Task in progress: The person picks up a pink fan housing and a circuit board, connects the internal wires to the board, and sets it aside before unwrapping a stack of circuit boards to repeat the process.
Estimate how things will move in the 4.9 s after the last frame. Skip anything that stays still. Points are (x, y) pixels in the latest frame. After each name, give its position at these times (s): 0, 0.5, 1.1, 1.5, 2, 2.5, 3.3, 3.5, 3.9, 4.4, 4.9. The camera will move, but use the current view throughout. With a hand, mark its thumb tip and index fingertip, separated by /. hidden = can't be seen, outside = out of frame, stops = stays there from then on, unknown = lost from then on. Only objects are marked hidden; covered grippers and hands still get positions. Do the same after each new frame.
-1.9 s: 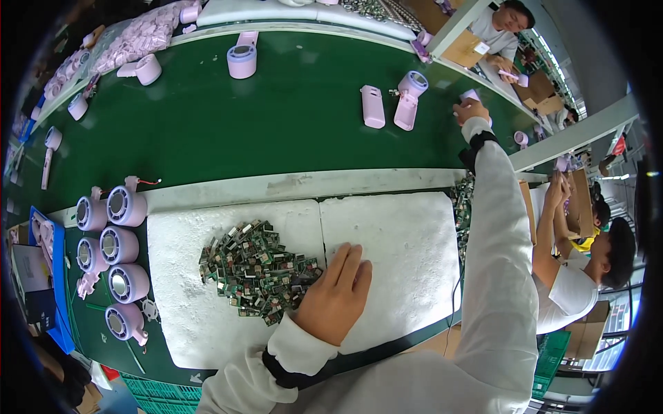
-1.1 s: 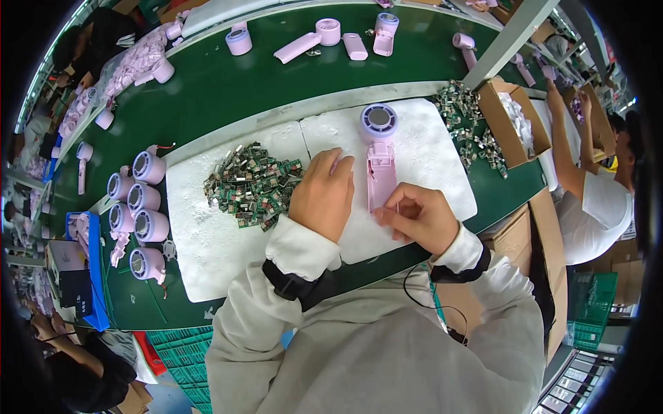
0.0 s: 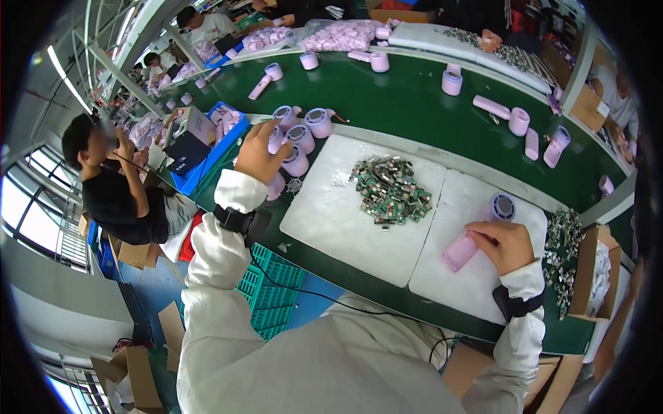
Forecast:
pink fan housing: (480, 233) (464, 255) (458, 264) (482, 259) (467, 204) (468, 214) (468, 222) (469, 223) (469, 221) (467, 227) (464, 223)
small green circuit board: hidden hidden (417, 213) (426, 209) (461, 180) (447, 203) (448, 209) stops
left hand: (290, 146)/(280, 126) (408, 227)/(419, 215) (400, 231)/(411, 224) (404, 227)/(412, 220) (456, 198)/(461, 184) (441, 201)/(446, 190) (442, 217)/(451, 200) (444, 216)/(452, 200) (445, 216)/(452, 201) (447, 215)/(458, 203) (443, 218)/(455, 206)
right hand: (474, 239)/(472, 230) (457, 261)/(455, 253) (444, 271)/(447, 260) (469, 256)/(474, 255) (466, 199)/(466, 199) (463, 218)/(460, 207) (462, 224)/(460, 214) (461, 225)/(461, 215) (464, 218)/(464, 212) (465, 221)/(466, 214) (459, 225)/(460, 216)

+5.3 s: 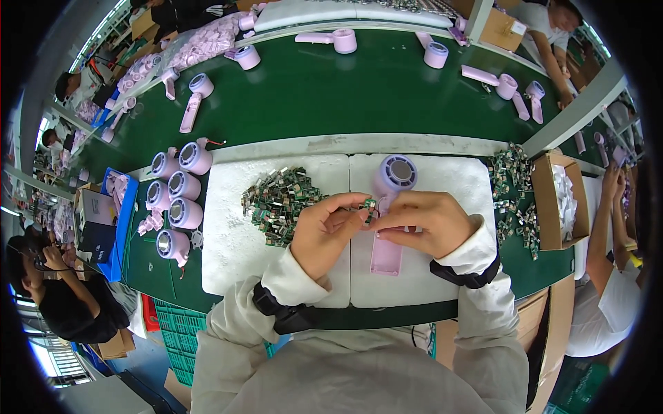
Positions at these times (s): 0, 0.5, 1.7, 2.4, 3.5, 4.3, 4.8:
pink fan housing: (392, 214) (388, 211) (392, 210) (389, 212) (386, 211) (379, 215) (382, 203)
small green circuit board: (369, 208) (365, 198) (372, 200) (373, 200) (370, 196) (369, 201) (355, 194)
left hand: (360, 217)/(366, 198) (360, 206)/(365, 188) (366, 213)/(371, 192) (365, 212)/(370, 192) (363, 207)/(368, 186) (362, 214)/(369, 191) (362, 206)/(350, 165)
right hand: (391, 236)/(380, 226) (388, 230)/(375, 221) (393, 200)/(387, 186) (394, 198)/(393, 183) (389, 201)/(389, 191) (381, 209)/(380, 202) (369, 184)/(369, 174)

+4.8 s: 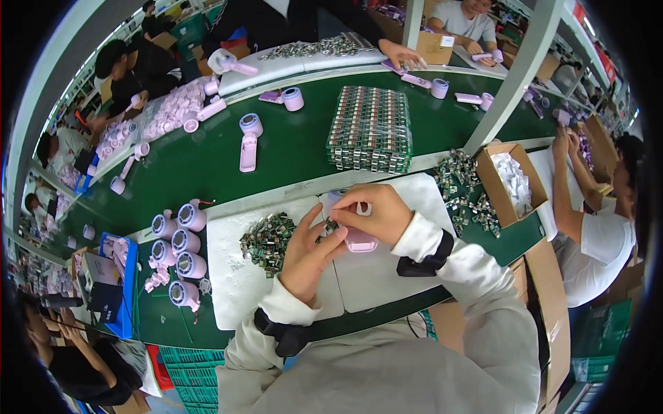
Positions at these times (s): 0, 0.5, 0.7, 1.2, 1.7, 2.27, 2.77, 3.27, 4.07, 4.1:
pink fan housing: (350, 223) (303, 133) (296, 128) (331, 120) stops
stack of circuit board panels: (370, 129) (376, 124) (372, 125) (384, 127) (402, 118) (308, 370) (385, 346) (376, 363) stops
clear plastic wrap: (370, 126) (377, 122) (373, 123) (386, 124) (405, 116) (313, 384) (386, 353) (378, 363) stops
left hand: (337, 232)/(321, 203) (290, 145)/(288, 125) (293, 132)/(283, 123) (360, 111)/(347, 127) (361, 104)/(361, 114) (254, 375)/(276, 330) (327, 362)/(353, 359) (355, 380)/(359, 358) (356, 380)/(371, 354) (357, 381)/(371, 356)
right hand: (339, 214)/(338, 206) (390, 109)/(409, 119) (386, 118)/(404, 134) (396, 124)/(411, 142) (422, 113)/(422, 118) (361, 409)/(371, 398) (416, 384)/(426, 355) (408, 382)/(394, 360) (408, 378)/(390, 353) (408, 379)/(390, 355)

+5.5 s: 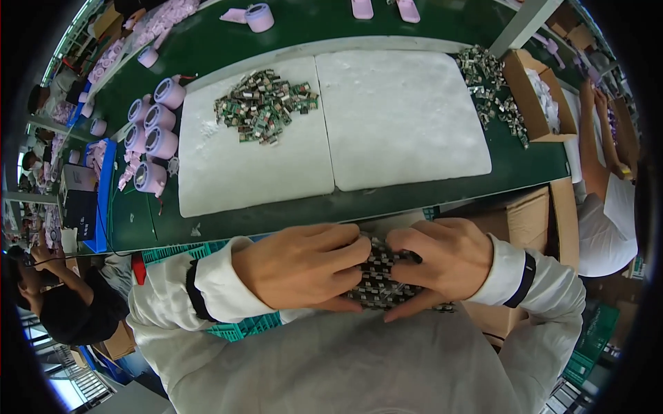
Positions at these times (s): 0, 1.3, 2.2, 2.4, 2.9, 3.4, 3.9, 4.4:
stack of circuit board panels: (377, 273) (371, 274) (370, 274) (374, 277) (366, 272) (370, 278) (363, 274) (353, 281)
clear plastic wrap: (377, 269) (389, 258) (404, 284) (407, 286) (429, 275) (426, 285) (310, 266) (306, 272)
left hand: (346, 301)/(335, 276) (335, 318)/(321, 301) (311, 306)/(307, 287) (316, 309)/(308, 292) (314, 307)/(299, 302) (308, 294)/(299, 280) (291, 279)/(279, 270) (297, 278)/(301, 272)
right hand: (397, 308)/(413, 272) (426, 318)/(465, 298) (425, 303)/(421, 277) (426, 309)/(427, 287) (438, 310)/(448, 298) (415, 215)/(404, 202) (350, 230)/(328, 222) (332, 263)/(301, 254)

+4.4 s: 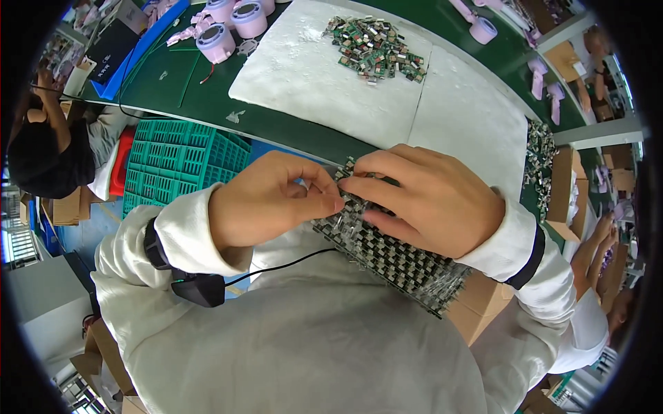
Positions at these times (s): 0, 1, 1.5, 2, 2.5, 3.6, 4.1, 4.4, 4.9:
stack of circuit board panels: (392, 240) (409, 252) (407, 248) (401, 248) (401, 246) (402, 243) (398, 257) (399, 252) (401, 244)
clear plastic wrap: (347, 210) (361, 216) (371, 222) (378, 229) (380, 229) (449, 279) (419, 291) (416, 291) (421, 277)
left hand: (337, 211)/(339, 208) (368, 237)/(347, 200) (374, 247)/(358, 201) (369, 258)/(348, 256) (361, 250)/(308, 248) (354, 265)/(371, 246) (396, 271)/(433, 236) (390, 297)/(434, 240) (393, 293)/(437, 237)
right hand: (377, 214)/(357, 189) (363, 220)/(380, 204) (386, 221)/(414, 210) (397, 227)/(430, 207) (383, 240)/(432, 216) (449, 175)/(457, 161) (438, 296)/(439, 278) (430, 299)/(438, 275) (428, 308)/(436, 290)

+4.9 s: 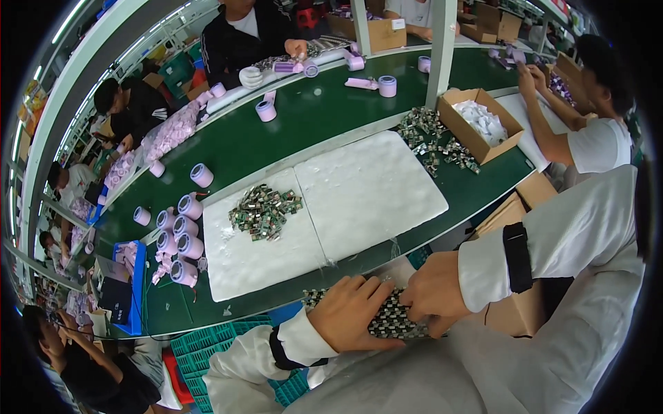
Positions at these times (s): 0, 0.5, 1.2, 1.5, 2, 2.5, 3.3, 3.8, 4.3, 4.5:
stack of circuit board panels: (371, 313) (368, 317) (391, 314) (392, 322) (400, 315) (404, 305) (417, 317) (419, 319) (426, 278) (409, 253)
clear plastic wrap: (412, 316) (430, 321) (456, 328) (470, 327) (432, 291) (428, 350) (441, 329) (441, 334) (445, 302) (447, 299)
left hand: (396, 343)/(392, 286) (398, 353)/(392, 301) (399, 352)/(392, 303) (398, 358)/(393, 307) (393, 346)/(400, 290) (408, 340)/(412, 270) (393, 340)/(425, 286) (393, 339)/(429, 290) (396, 316)/(412, 238) (395, 275)/(388, 196)
right hand: (430, 332)/(427, 315) (423, 342)/(428, 326) (474, 343)/(478, 339) (499, 364)/(502, 359) (491, 391)/(505, 366) (441, 364)/(444, 357) (457, 320)/(452, 324) (441, 336)/(438, 333) (466, 306)/(457, 316) (469, 302)/(463, 310)

